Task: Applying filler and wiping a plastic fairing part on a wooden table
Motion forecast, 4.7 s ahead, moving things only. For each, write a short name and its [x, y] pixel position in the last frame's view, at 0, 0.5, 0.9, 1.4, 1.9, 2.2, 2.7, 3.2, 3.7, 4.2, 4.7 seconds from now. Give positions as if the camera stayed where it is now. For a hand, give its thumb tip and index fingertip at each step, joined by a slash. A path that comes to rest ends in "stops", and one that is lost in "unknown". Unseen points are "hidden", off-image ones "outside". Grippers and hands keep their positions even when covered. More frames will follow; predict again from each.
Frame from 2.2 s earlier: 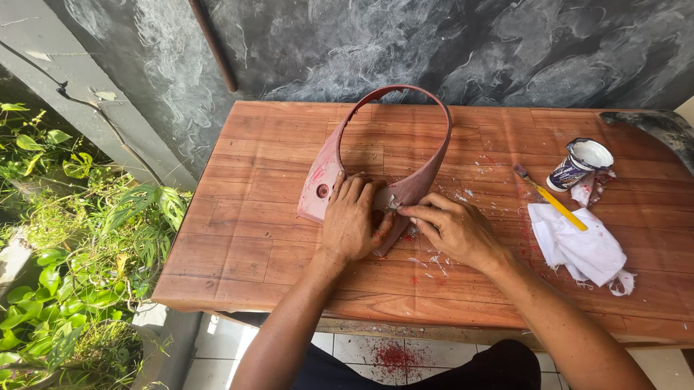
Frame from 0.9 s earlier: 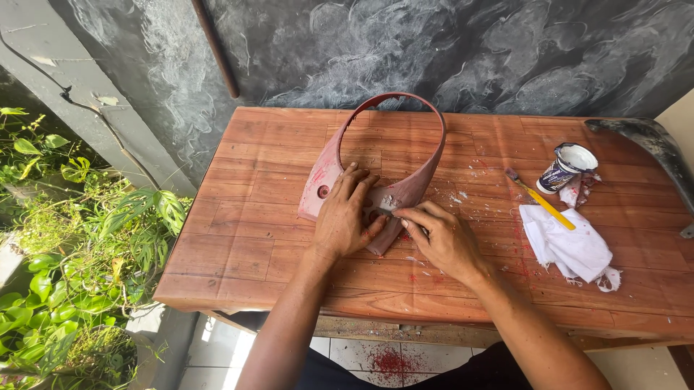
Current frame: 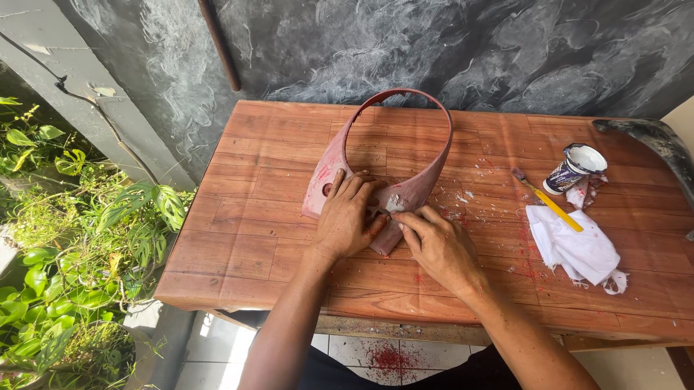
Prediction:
small metal scraper blade: [386, 213] [388, 214] [393, 205] [389, 208] [393, 194] [392, 196] [391, 203] [400, 193] [397, 204] [400, 199] [401, 197]
left hand: [384, 220]/[382, 186] [382, 221]/[382, 187] [387, 211]/[381, 185] [384, 213]/[380, 183] [388, 202]/[379, 180] [385, 203]/[379, 179] [386, 209]/[380, 177] [391, 201]/[380, 182] [388, 209]/[381, 179] [391, 207]/[379, 181] [395, 206]/[380, 183]
right hand: [404, 225]/[395, 219] [406, 225]/[397, 219] [409, 215]/[399, 210] [405, 216]/[397, 211] [407, 206]/[399, 200] [405, 210]/[396, 203] [407, 215]/[397, 209] [411, 207]/[404, 203] [411, 216]/[403, 211] [414, 212]/[403, 208] [417, 209]/[407, 205]

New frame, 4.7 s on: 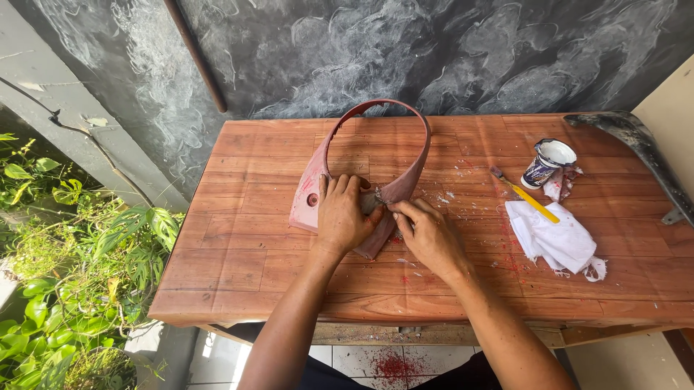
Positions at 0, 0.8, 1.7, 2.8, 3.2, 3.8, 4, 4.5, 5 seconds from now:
small metal scraper blade: [384, 203] [388, 205] [387, 211] [396, 200] [390, 214] [399, 196] [402, 186] [395, 216] [398, 197]
right hand: [400, 213]/[391, 210] [402, 216]/[394, 214] [399, 220]/[394, 218] [409, 208]/[401, 207] [402, 223]/[397, 221] [410, 203]/[404, 201] [414, 193]/[409, 192] [409, 223]/[403, 222] [411, 206]/[405, 203]

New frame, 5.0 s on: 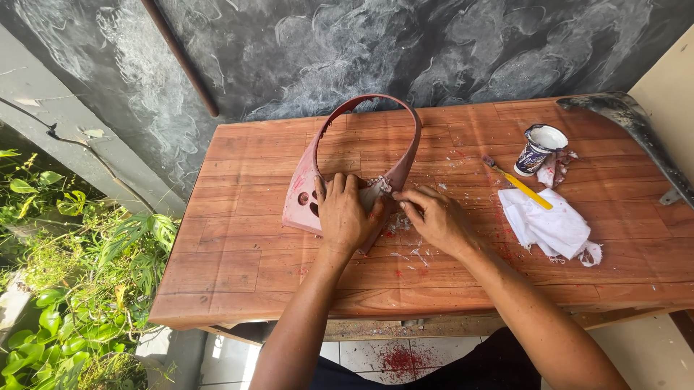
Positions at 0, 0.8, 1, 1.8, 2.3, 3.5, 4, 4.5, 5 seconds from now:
small metal scraper blade: [389, 194] [391, 197] [399, 186] [398, 185] [387, 211] [387, 208] [390, 200] [398, 182] [379, 222]
left hand: [380, 203]/[359, 191] [381, 206]/[362, 192] [378, 199]/[363, 191] [378, 202]/[361, 191] [376, 217]/[360, 191] [375, 217]/[359, 191] [375, 217]/[359, 192] [367, 216]/[360, 190] [364, 228]/[364, 187]
right hand: [403, 202]/[396, 199] [404, 206]/[399, 204] [411, 194]/[405, 191] [412, 193]/[406, 191] [403, 218]/[398, 216] [401, 216]/[396, 215] [404, 208]/[398, 206] [410, 190]/[403, 189] [395, 229]/[390, 227]

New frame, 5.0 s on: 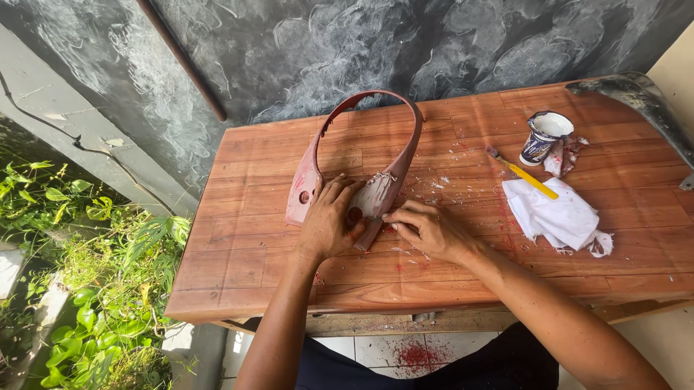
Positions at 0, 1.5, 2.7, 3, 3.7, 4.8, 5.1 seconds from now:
small metal scraper blade: [378, 218] [389, 211] [378, 233] [379, 227] [377, 235] [374, 229] [380, 212]
left hand: [364, 224]/[363, 184] [376, 237]/[367, 184] [374, 243]/[365, 184] [376, 236]/[366, 184] [374, 243]/[363, 189] [371, 236]/[363, 189] [372, 219]/[362, 187]
right hand: [394, 224]/[389, 222] [404, 219]/[398, 217] [397, 237]/[392, 236] [398, 233]/[391, 231] [396, 238]/[389, 239] [393, 234]/[385, 232] [396, 221]/[388, 218]

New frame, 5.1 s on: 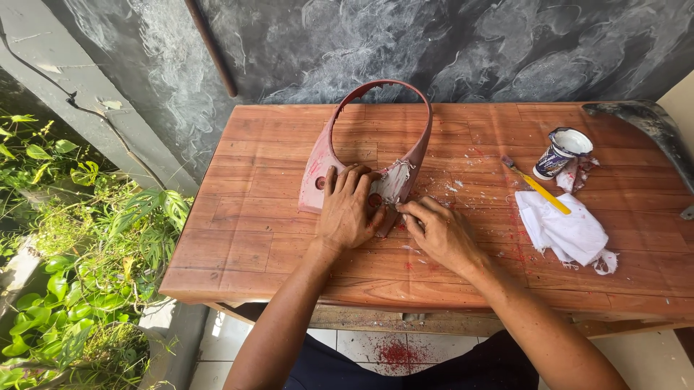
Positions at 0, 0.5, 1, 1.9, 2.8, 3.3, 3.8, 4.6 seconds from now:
small metal scraper blade: [394, 205] [384, 223] [384, 214] [383, 214] [383, 213] [382, 207] [385, 205] [382, 211]
left hand: [384, 211]/[378, 178] [378, 231]/[376, 175] [382, 220]/[376, 174] [376, 221]/[374, 172] [376, 221]/[373, 172] [375, 213]/[372, 171] [377, 210]/[372, 170] [375, 220]/[372, 172]
right hand: [409, 216]/[401, 212] [403, 229]/[395, 227] [402, 221]/[394, 218] stops

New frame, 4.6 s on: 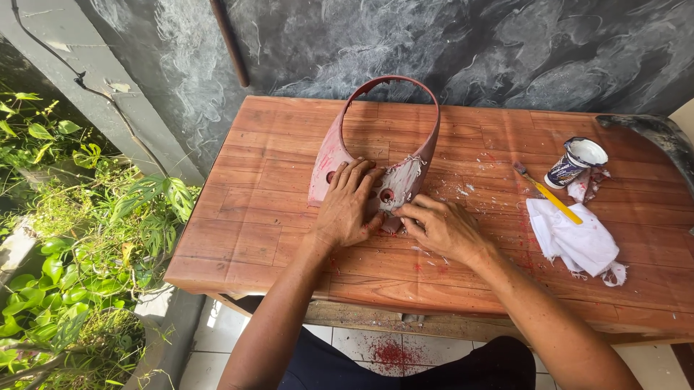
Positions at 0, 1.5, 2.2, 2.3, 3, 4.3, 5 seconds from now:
red plastic fairing with ring opening: [385, 170] [385, 170] [385, 170] [385, 170] [385, 169] [389, 186] [388, 185]
small metal scraper blade: [391, 211] [388, 212] [389, 204] [389, 199] [399, 200] [429, 206] [402, 220]
left hand: [383, 220]/[383, 171] [379, 219]/[383, 171] [383, 210]/[382, 168] [381, 207]/[380, 169] [384, 209]/[382, 166] [395, 245]/[395, 184] [398, 229]/[395, 186]
right hand: [407, 218]/[402, 219] [403, 218]/[397, 218] [405, 211]/[400, 211] [405, 208]/[399, 208] [413, 207]/[403, 198] [439, 217]/[431, 203] [415, 233]/[407, 227]

